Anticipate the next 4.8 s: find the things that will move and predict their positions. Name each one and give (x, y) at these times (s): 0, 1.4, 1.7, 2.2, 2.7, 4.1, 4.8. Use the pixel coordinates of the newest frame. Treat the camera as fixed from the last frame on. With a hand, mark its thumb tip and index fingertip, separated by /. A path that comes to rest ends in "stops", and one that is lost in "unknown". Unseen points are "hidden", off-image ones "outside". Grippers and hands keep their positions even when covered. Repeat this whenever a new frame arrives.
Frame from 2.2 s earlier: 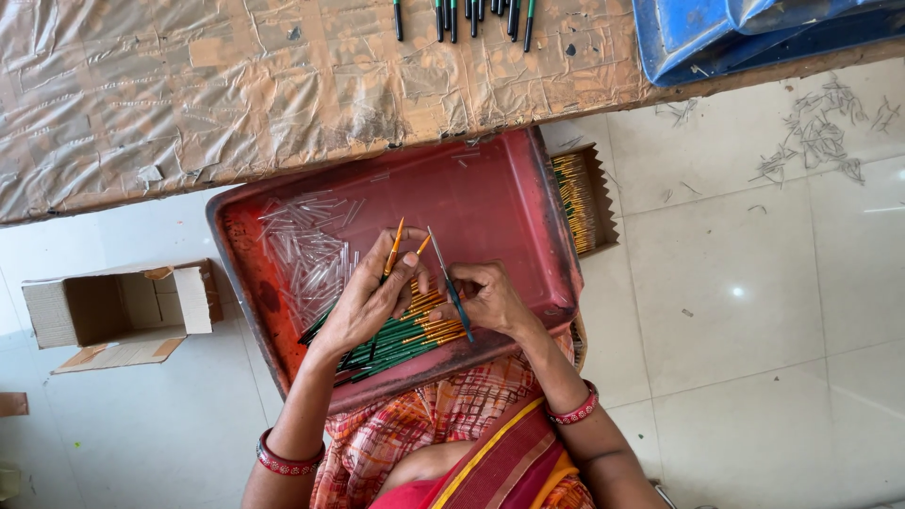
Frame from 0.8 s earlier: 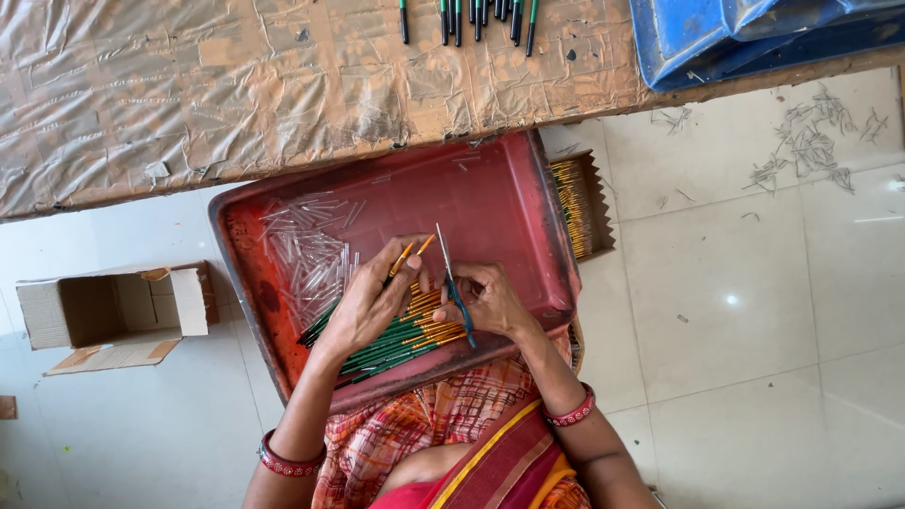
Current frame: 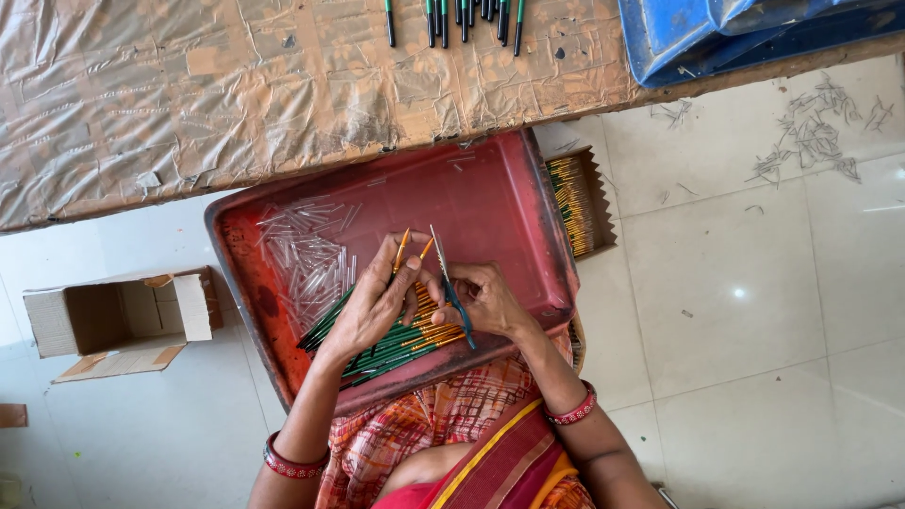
blue-handled scissors: (450, 287) (467, 259) (474, 262) (466, 265) (454, 286) (453, 277) (472, 267)
pair of green paintbrushes with orange tips: (390, 286) (422, 436) (367, 342) (362, 302) (389, 281) (387, 281) (394, 297)
left hand: (413, 257)/(426, 241) (354, 473)/(364, 500) (424, 338)/(420, 333) (408, 286)/(405, 273) (421, 252)/(434, 231) (414, 249)/(427, 227) (404, 248)/(428, 258)
right hand: (433, 319)/(449, 296) (447, 286)/(453, 267) (450, 289)/(461, 273) (443, 293)/(456, 273) (436, 314)/(445, 291) (435, 309)/(450, 287) (445, 294)/(458, 276)

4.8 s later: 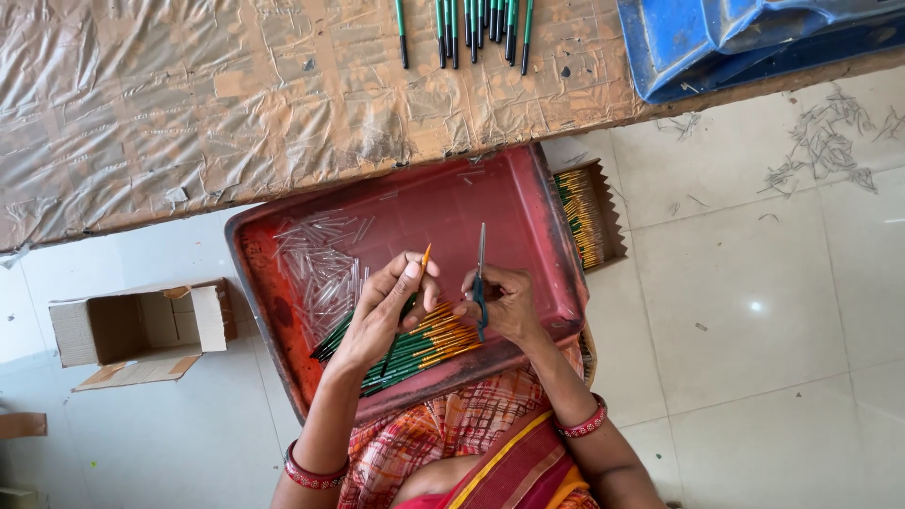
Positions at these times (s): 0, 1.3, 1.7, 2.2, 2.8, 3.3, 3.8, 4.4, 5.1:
blue-handled scissors: (479, 283) (486, 268) (487, 272) (482, 281) (488, 260) (478, 270) (504, 257) (478, 279) (470, 286)
pair of green paintbrushes with orange tips: (403, 314) (369, 329) hidden hidden hidden hidden hidden hidden hidden
bunch of green paintbrushes with orange tips: (447, 30) (447, 30) (447, 30) outside outside outside (371, 209) (403, 279) (403, 290)
left hand: (412, 266)/(436, 275) (413, 313)/(409, 309) (431, 160)/(436, 145) outside outside outside (317, 165)/(378, 161) (434, 256)/(454, 232) (431, 265)/(445, 238)
right hand: (453, 311)/(466, 292) (462, 293)/(472, 276) (460, 291)/(475, 275) (455, 303)/(475, 281) (461, 277)/(481, 265) (451, 287)/(474, 276) (478, 271)/(483, 257) (454, 306)/(465, 283) (448, 315)/(461, 294)

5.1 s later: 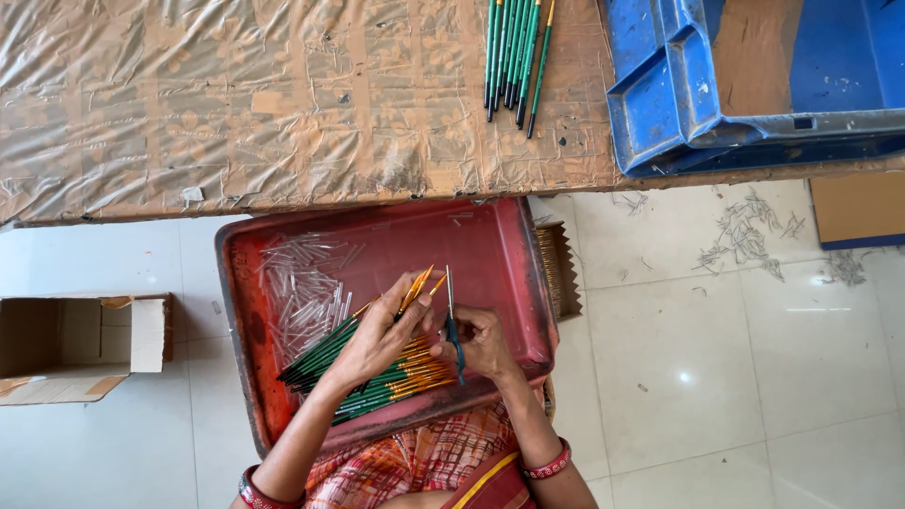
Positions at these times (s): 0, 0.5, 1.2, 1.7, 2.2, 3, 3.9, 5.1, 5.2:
blue-handled scissors: (452, 325) (451, 323) (447, 326) (441, 327) (466, 311) (508, 300) (452, 336) (467, 303) (475, 298)
bunch of green paintbrushes with orange tips: (392, 322) (382, 323) (370, 322) (376, 325) (351, 343) (417, 318) (391, 324) (368, 327) (353, 335)
left hand: (429, 298)/(443, 275) (421, 300)/(435, 275) (414, 297)/(420, 294) (415, 301)/(429, 274) (394, 326)/(395, 317) (475, 291)/(481, 285) (424, 296)/(430, 295) (408, 304)/(420, 287) (391, 314)/(398, 299)
right hand: (431, 352)/(441, 333) (428, 345)/(446, 335) (425, 350)/(431, 330) (421, 356)/(434, 337) (442, 330)/(455, 320) (493, 316)/(484, 304) (432, 357)/(440, 342) (443, 319)/(457, 313) (450, 312)/(458, 305)

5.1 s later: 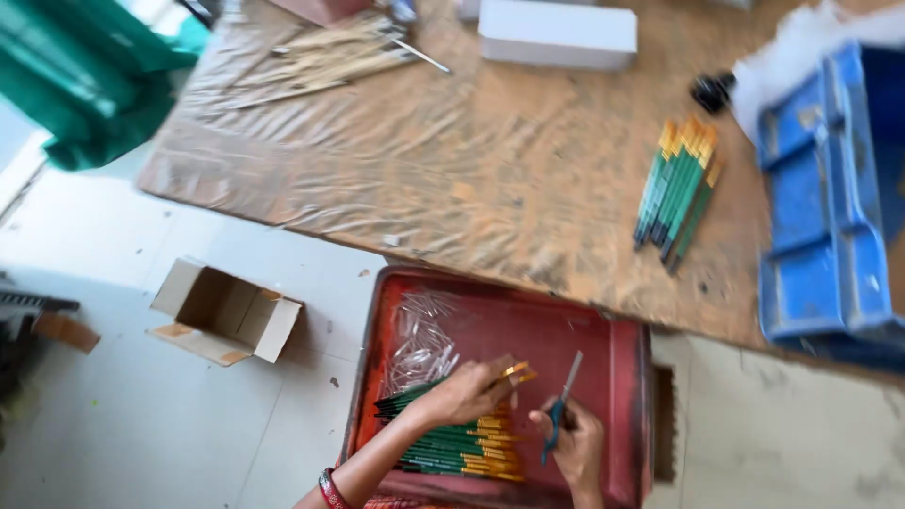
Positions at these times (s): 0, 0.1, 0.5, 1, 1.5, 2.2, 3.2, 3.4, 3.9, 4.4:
blue-handled scissors: (559, 407) (567, 406) (571, 407) (574, 403) (576, 408) (538, 449) (585, 431) (581, 432) stops
bunch of green paintbrushes with orange tips: (470, 390) (451, 394) (463, 395) (487, 400) (498, 409) (488, 421) (518, 453) stops
left hand: (511, 383)/(524, 371) (489, 388)/(498, 377) (516, 390)/(508, 368) (530, 384)/(543, 377) (538, 393)/(543, 387) (526, 402)/(534, 393) (541, 411)/(554, 409) stops
right hand: (532, 414)/(545, 415) (539, 410)/(548, 407) (545, 413)/(553, 403) (554, 408)/(557, 395) (556, 409)/(558, 398) (511, 463)/(523, 451) (564, 430)/(595, 408) (567, 434)/(587, 409) stops

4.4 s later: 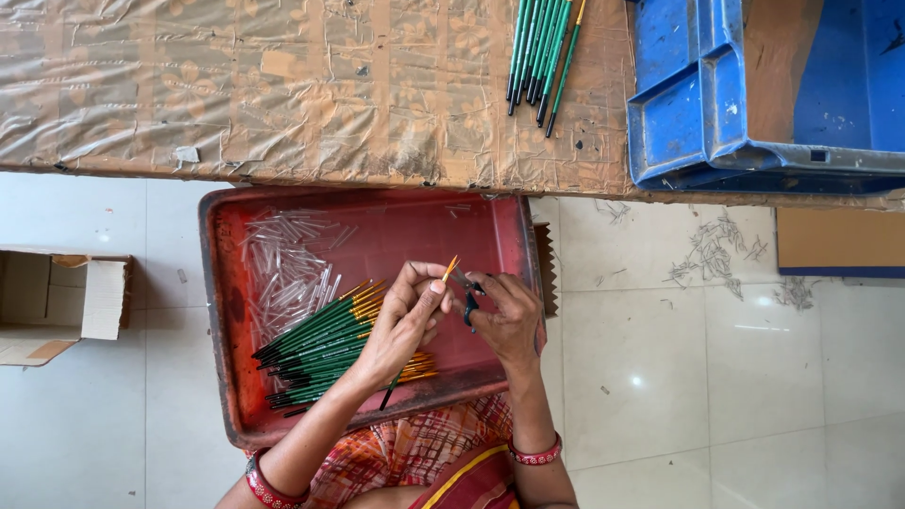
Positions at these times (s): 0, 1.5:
blue-handled scissors: (470, 293) (529, 302)
bunch of green paintbrushes with orange tips: (420, 329) (455, 319)
left hand: (439, 284)/(445, 275) (489, 275)/(492, 271)
right hand: (457, 298)/(471, 272) (500, 299)/(540, 280)

